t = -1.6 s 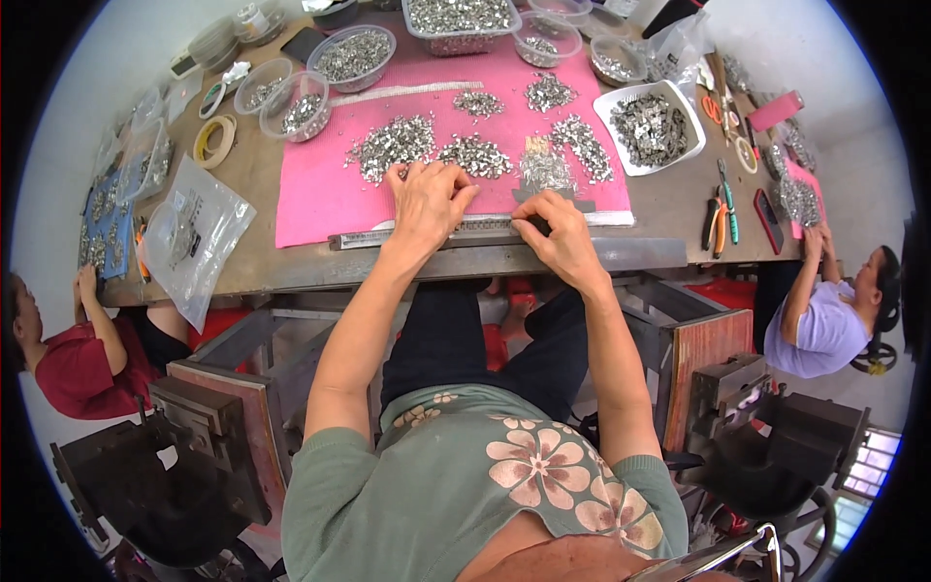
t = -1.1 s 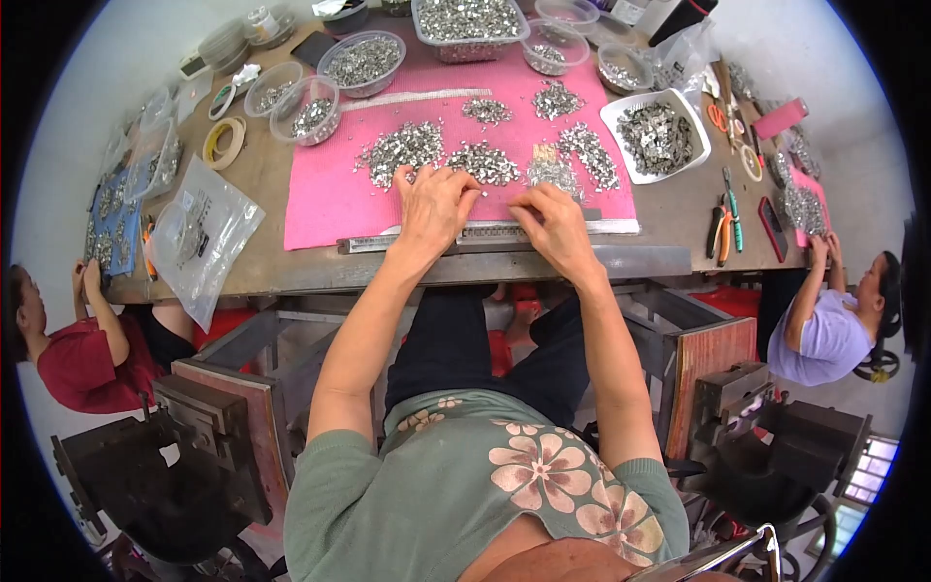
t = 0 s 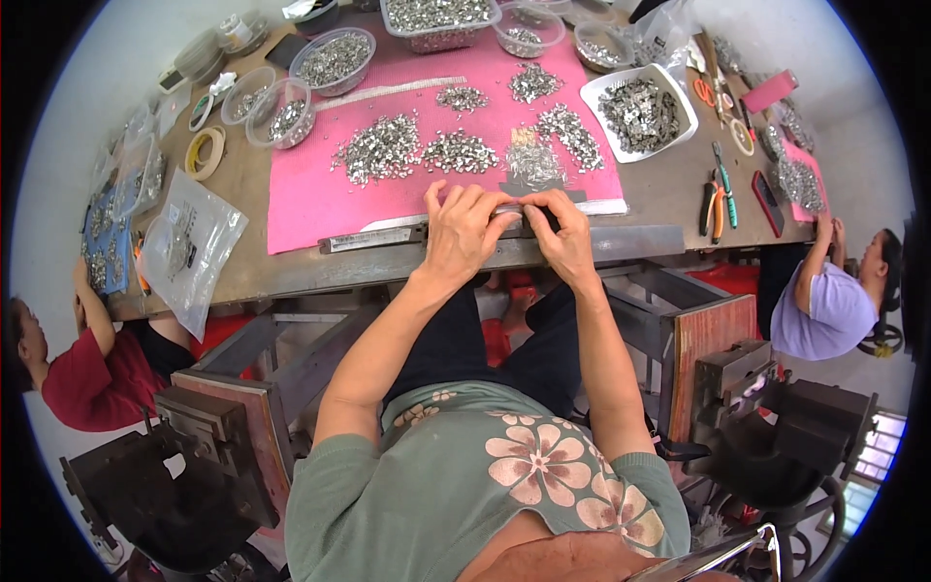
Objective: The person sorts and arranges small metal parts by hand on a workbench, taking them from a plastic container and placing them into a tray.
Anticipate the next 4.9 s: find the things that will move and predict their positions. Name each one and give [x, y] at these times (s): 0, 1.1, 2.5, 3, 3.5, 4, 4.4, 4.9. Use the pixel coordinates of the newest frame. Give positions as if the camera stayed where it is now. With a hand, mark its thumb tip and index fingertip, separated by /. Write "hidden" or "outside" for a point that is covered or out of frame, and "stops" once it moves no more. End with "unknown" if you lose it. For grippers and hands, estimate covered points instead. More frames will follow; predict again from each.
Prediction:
long narrow metal tray: [422, 233] [488, 224] [473, 230] stops
left hand: [507, 215]/[504, 200] [495, 238]/[497, 208] [460, 121]/[451, 119] [459, 111]/[456, 107] [486, 211]/[484, 207] [497, 225]/[496, 218] [499, 227]/[499, 219] [495, 233]/[499, 213]
right hand: [526, 210]/[525, 204] [553, 220]/[553, 206] [543, 101]/[543, 101] [512, 191]/[516, 188] [508, 192]/[509, 189] [528, 194]/[531, 190] [526, 223]/[530, 217] [521, 227]/[524, 221]

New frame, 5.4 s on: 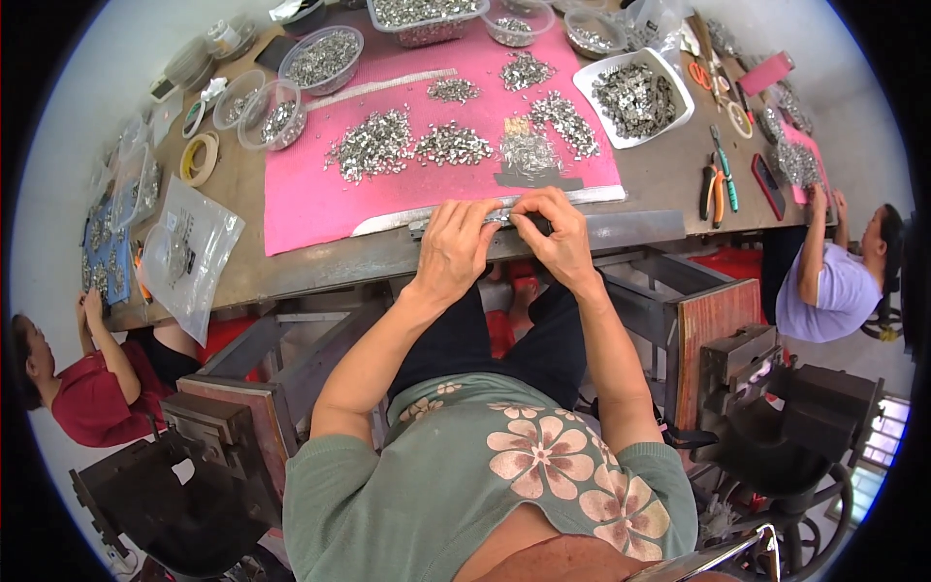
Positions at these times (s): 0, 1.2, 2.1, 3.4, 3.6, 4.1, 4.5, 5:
left hand: [493, 225]/[495, 203] [466, 106]/[458, 101] [475, 128]/[463, 125] [470, 177]/[470, 174] [470, 176]/[468, 174] [478, 206]/[477, 202] [485, 219]/[483, 213] [488, 227]/[487, 220]
right hand: [517, 219]/[519, 211] [485, 108]/[489, 106] [503, 183]/[508, 177] [503, 216]/[508, 213] [504, 220]/[507, 216] [510, 221]/[510, 201] [519, 217]/[518, 194] [518, 218]/[516, 200]

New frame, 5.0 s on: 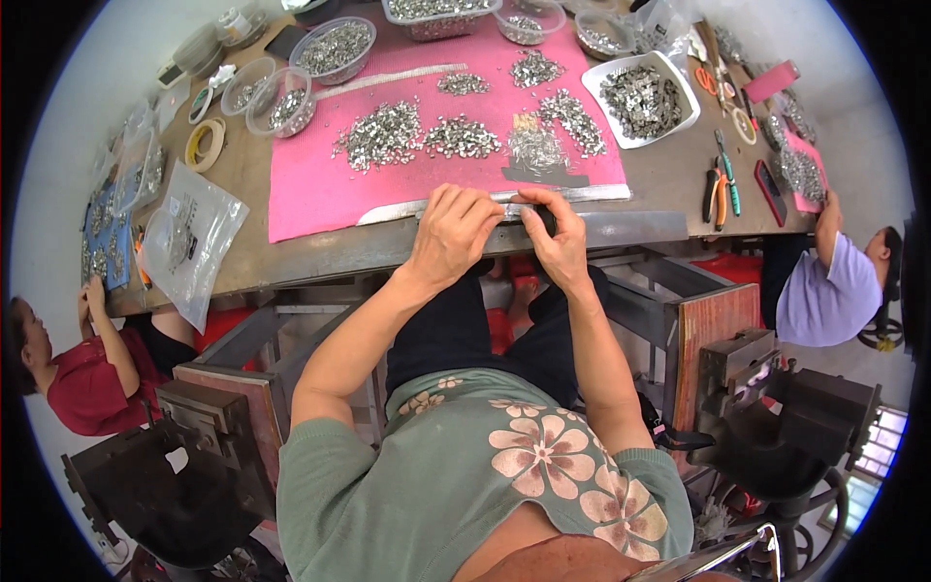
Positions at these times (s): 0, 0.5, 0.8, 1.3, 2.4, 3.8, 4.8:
left hand: [494, 219]/[493, 212] [510, 180]/[509, 174] [509, 177]/[508, 173] [479, 179]/[478, 172] [488, 207]/[487, 200] [494, 221]/[492, 192] [494, 221]/[491, 188]
right hand: [524, 212]/[523, 194] [532, 169]/[529, 162] [526, 166]/[525, 160] [526, 169]/[527, 164] [517, 216]/[518, 209] [531, 163]/[526, 157] [514, 207]/[517, 204]

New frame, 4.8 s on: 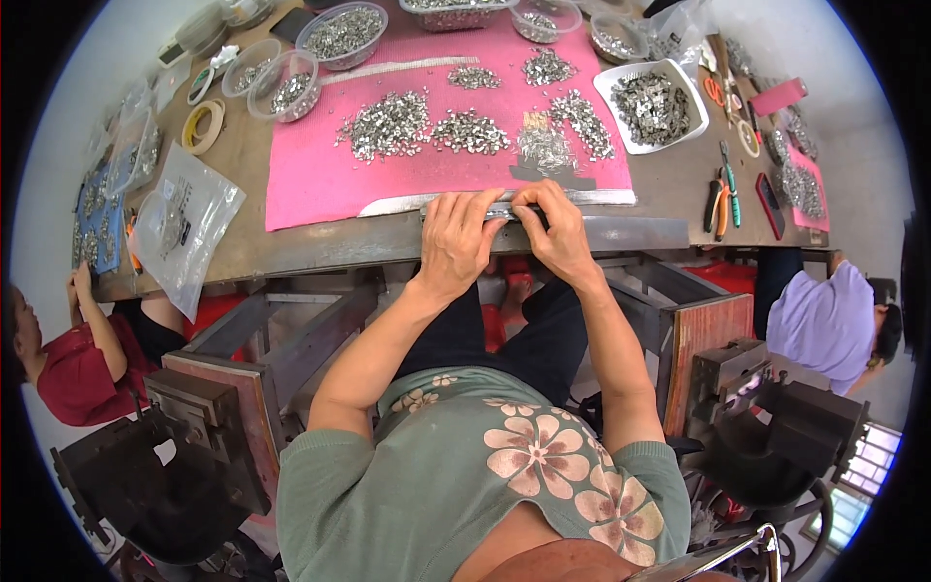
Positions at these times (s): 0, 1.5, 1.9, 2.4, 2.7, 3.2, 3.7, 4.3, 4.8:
left hand: [497, 222]/[498, 189] [352, 139]/[362, 114] [357, 143]/[358, 132] [351, 138]/[353, 133] [442, 167]/[446, 162] [431, 179]/[427, 175] [405, 185]/[402, 184] [403, 188]/[399, 182] [439, 204]/[438, 200]
right hand: [518, 208]/[522, 205] [383, 104]/[385, 101] [397, 120]/[404, 119] [482, 170]/[482, 165] [471, 174]/[470, 166] [473, 175]/[477, 170] [469, 215]/[472, 209] [469, 218]/[467, 212] [445, 163]/[442, 159]

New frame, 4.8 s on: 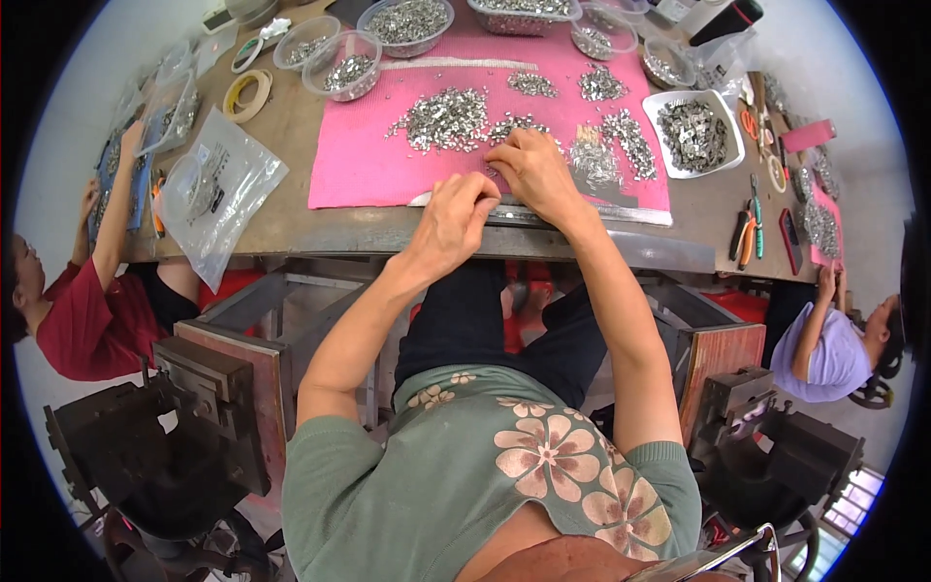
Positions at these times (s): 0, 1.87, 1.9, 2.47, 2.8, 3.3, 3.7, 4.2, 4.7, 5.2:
left hand: [489, 201]/[488, 197] [499, 219]/[498, 209] [499, 220]/[497, 211] [463, 180]/[459, 173] [494, 180]/[487, 171] [494, 168]/[491, 166] [498, 194]/[499, 191] [520, 218]/[521, 211] [453, 171]/[455, 152] [391, 138]/[385, 129]
right hand: [497, 162]/[494, 157] [520, 217]/[523, 211] [519, 217]/[522, 212] [487, 165]/[497, 160] [529, 184]/[533, 182] [523, 214]/[527, 211] [528, 216]/[531, 209] [558, 201]/[560, 199] [506, 135]/[501, 127] [426, 125]/[422, 118]

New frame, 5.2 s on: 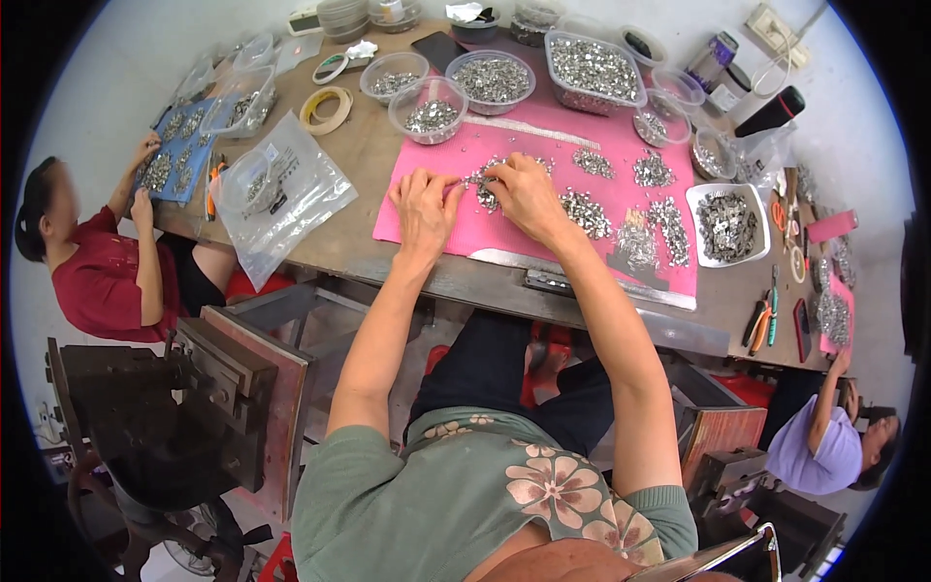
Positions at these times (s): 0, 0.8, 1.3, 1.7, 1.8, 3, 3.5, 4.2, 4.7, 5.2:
left hand: [458, 188]/[454, 178] [499, 218]/[497, 216] [526, 232]/[527, 227] [526, 230]/[527, 227] [525, 230]/[525, 227] [569, 289]/[572, 285] [565, 254]/[565, 243] [547, 228]/[547, 229] [589, 267]/[587, 258] [525, 238]/[518, 235]
right hand: [493, 183]/[490, 175] [551, 240]/[555, 237] [575, 248]/[576, 241] [558, 242]/[564, 239] [564, 242]/[569, 239] [592, 259]/[593, 252] [592, 253]/[595, 249] [602, 253]/[608, 249] [601, 258]/[605, 254] [589, 288]/[593, 283]

